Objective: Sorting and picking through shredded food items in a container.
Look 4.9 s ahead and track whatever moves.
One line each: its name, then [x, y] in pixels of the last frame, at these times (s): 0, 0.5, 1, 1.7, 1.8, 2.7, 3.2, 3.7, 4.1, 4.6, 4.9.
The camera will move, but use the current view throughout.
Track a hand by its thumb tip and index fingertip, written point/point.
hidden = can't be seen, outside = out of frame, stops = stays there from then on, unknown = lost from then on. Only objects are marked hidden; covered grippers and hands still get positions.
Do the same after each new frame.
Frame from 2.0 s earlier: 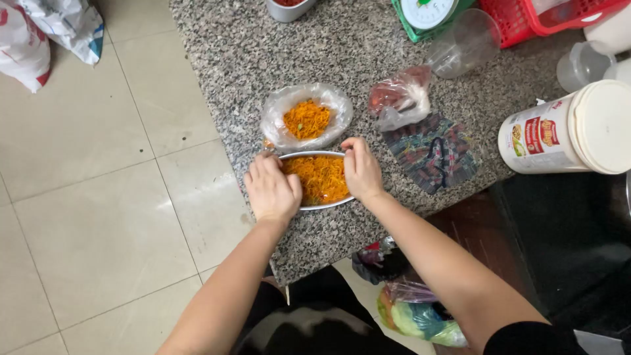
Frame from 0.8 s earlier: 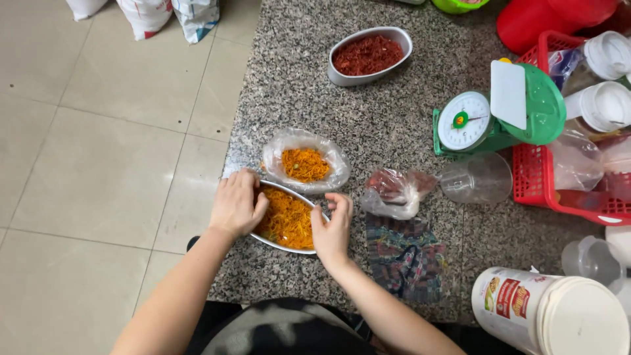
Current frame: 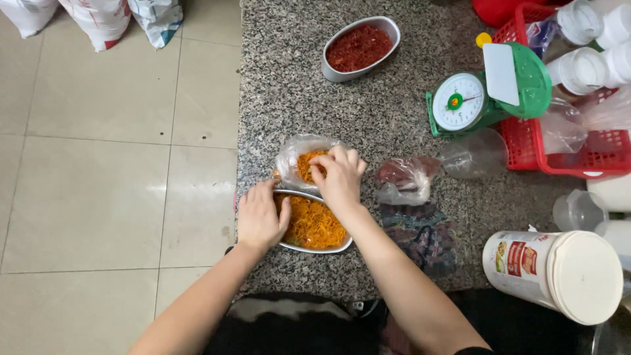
left hand: [285, 200]/[272, 181] [285, 202]/[272, 182] [277, 202]/[275, 192] [280, 205]/[278, 192] [287, 188]/[271, 172] [270, 175]/[248, 150] [275, 185]/[279, 164] [290, 199]/[289, 191] [290, 201]/[288, 196] [284, 201]/[285, 199] [281, 200]/[284, 199]
right hand: [311, 171]/[313, 166] [306, 168]/[309, 166] [327, 177]/[330, 173] [332, 180]/[332, 174] [325, 179]/[325, 173] [298, 180]/[303, 168] [298, 178]/[299, 170] [316, 180]/[314, 176] [306, 202]/[303, 198] [303, 209]/[299, 207] [304, 221]/[306, 217]

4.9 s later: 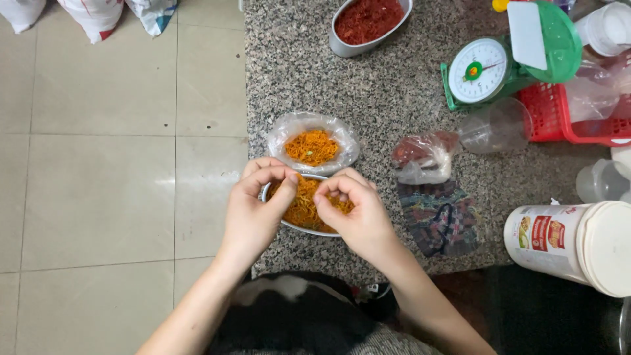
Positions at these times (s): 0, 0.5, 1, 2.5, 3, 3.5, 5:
thin orange food shred: [298, 177] [309, 182] [304, 179] [306, 189] [316, 183] [354, 172] [330, 184]
left hand: [293, 180]/[296, 180] [302, 192]/[296, 184] [302, 191]/[293, 182] [302, 199]/[293, 188] [296, 191]/[291, 186] [293, 191]/[288, 188] [324, 191]/[317, 183]
right hand: [318, 202]/[320, 198] [321, 191]/[320, 181] [307, 190]/[313, 179] [314, 194]/[318, 185] [336, 185]/[333, 181] [367, 173]/[365, 167] [336, 189]/[333, 180]

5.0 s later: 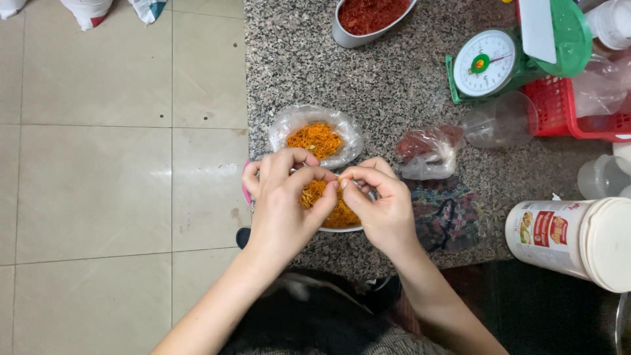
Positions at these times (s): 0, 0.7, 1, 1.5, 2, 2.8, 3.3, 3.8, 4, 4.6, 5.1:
thin orange food shred: [339, 181] [335, 182] [334, 181] [351, 181] [342, 180] [335, 178] [332, 181] [331, 181] [323, 186] [327, 188] hidden
left hand: [334, 189]/[327, 180] [331, 191]/[323, 183] [322, 189]/[318, 183] [299, 175]/[295, 176] [314, 193]/[310, 184] [321, 190]/[317, 184] [319, 190]/[315, 185] [318, 189]/[314, 184] [318, 188]/[313, 184] [322, 195]/[317, 188] [320, 194]/[312, 188]
right hand: [344, 186]/[342, 177] [342, 188]/[343, 180] [345, 187]/[346, 181] [361, 184]/[360, 180] [351, 182]/[348, 178] [344, 180]/[343, 177] [342, 181]/[339, 181] [342, 181]/[339, 181] [343, 187]/[341, 168] [332, 193]/[336, 185] [341, 187]/[344, 181]

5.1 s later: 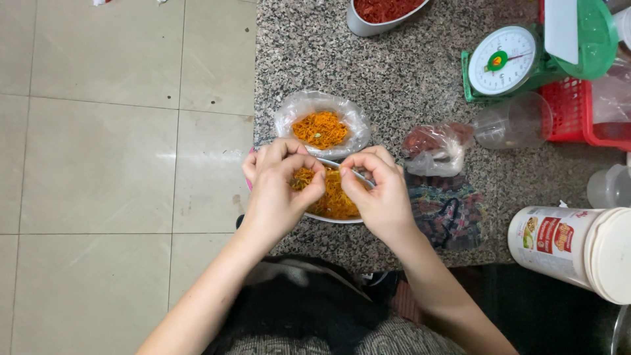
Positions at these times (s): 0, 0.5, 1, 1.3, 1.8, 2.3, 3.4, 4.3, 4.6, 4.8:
thick orange food shred: hidden hidden hidden hidden hidden hidden [336, 120] [322, 155] stops
left hand: [321, 179]/[314, 173] [303, 173]/[296, 170] [313, 200]/[302, 194] [302, 188]/[294, 171] [297, 182]/[293, 173] [296, 181]/[293, 173] [297, 176]/[296, 169] [311, 167]/[312, 165] [309, 165]/[308, 162] [309, 167]/[303, 166]
right hand: [344, 174]/[347, 167] [352, 179]/[355, 168] [329, 187]/[334, 181] [330, 146]/[331, 139] [315, 130]/[318, 122] [324, 142]/[332, 135] [347, 118]/[344, 120] [341, 156]/[332, 152] [335, 165]/[332, 162] [333, 169]/[333, 165]

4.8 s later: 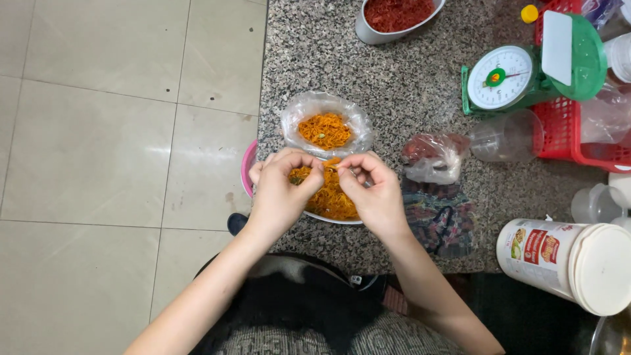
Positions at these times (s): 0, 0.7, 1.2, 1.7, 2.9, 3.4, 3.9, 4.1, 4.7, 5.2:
left hand: [320, 171]/[314, 169] [318, 174]/[325, 175] [311, 171]/[320, 171] [320, 179]/[330, 180] [329, 168]/[329, 164] [318, 174]/[319, 172] [328, 180]/[320, 179] [330, 182]/[322, 181] [330, 181]/[322, 179] [319, 173]/[313, 175]
right hand: [342, 175]/[341, 171] [338, 186]/[341, 179] [338, 203]/[346, 194] [346, 180]/[354, 171] [342, 175]/[343, 168] [336, 180]/[335, 172] [336, 177]/[343, 171] [338, 180]/[344, 174] [337, 177]/[339, 169] [344, 180]/[348, 176]

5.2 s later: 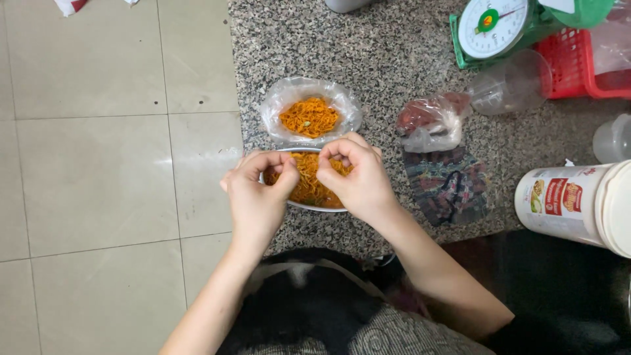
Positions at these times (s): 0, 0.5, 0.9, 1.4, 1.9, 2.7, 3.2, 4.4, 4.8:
thick orange food shred: [294, 156] [296, 151] [304, 156] [306, 159] [307, 160] [303, 157] [306, 159] hidden hidden
left hand: [292, 163]/[287, 166] [296, 156]/[296, 154] [300, 164]/[301, 162] [301, 166]/[298, 164] [306, 170]/[298, 167] [300, 166]/[298, 169] [308, 171]/[297, 170] [297, 175]/[294, 168] [301, 171]/[296, 166]
right hand: [322, 165]/[326, 160] [336, 170]/[338, 162] [320, 162]/[321, 154] [316, 165]/[316, 156] [313, 169]/[317, 159] [312, 167]/[312, 152] [313, 168]/[318, 159] [332, 169]/[330, 163] [325, 169]/[324, 159]

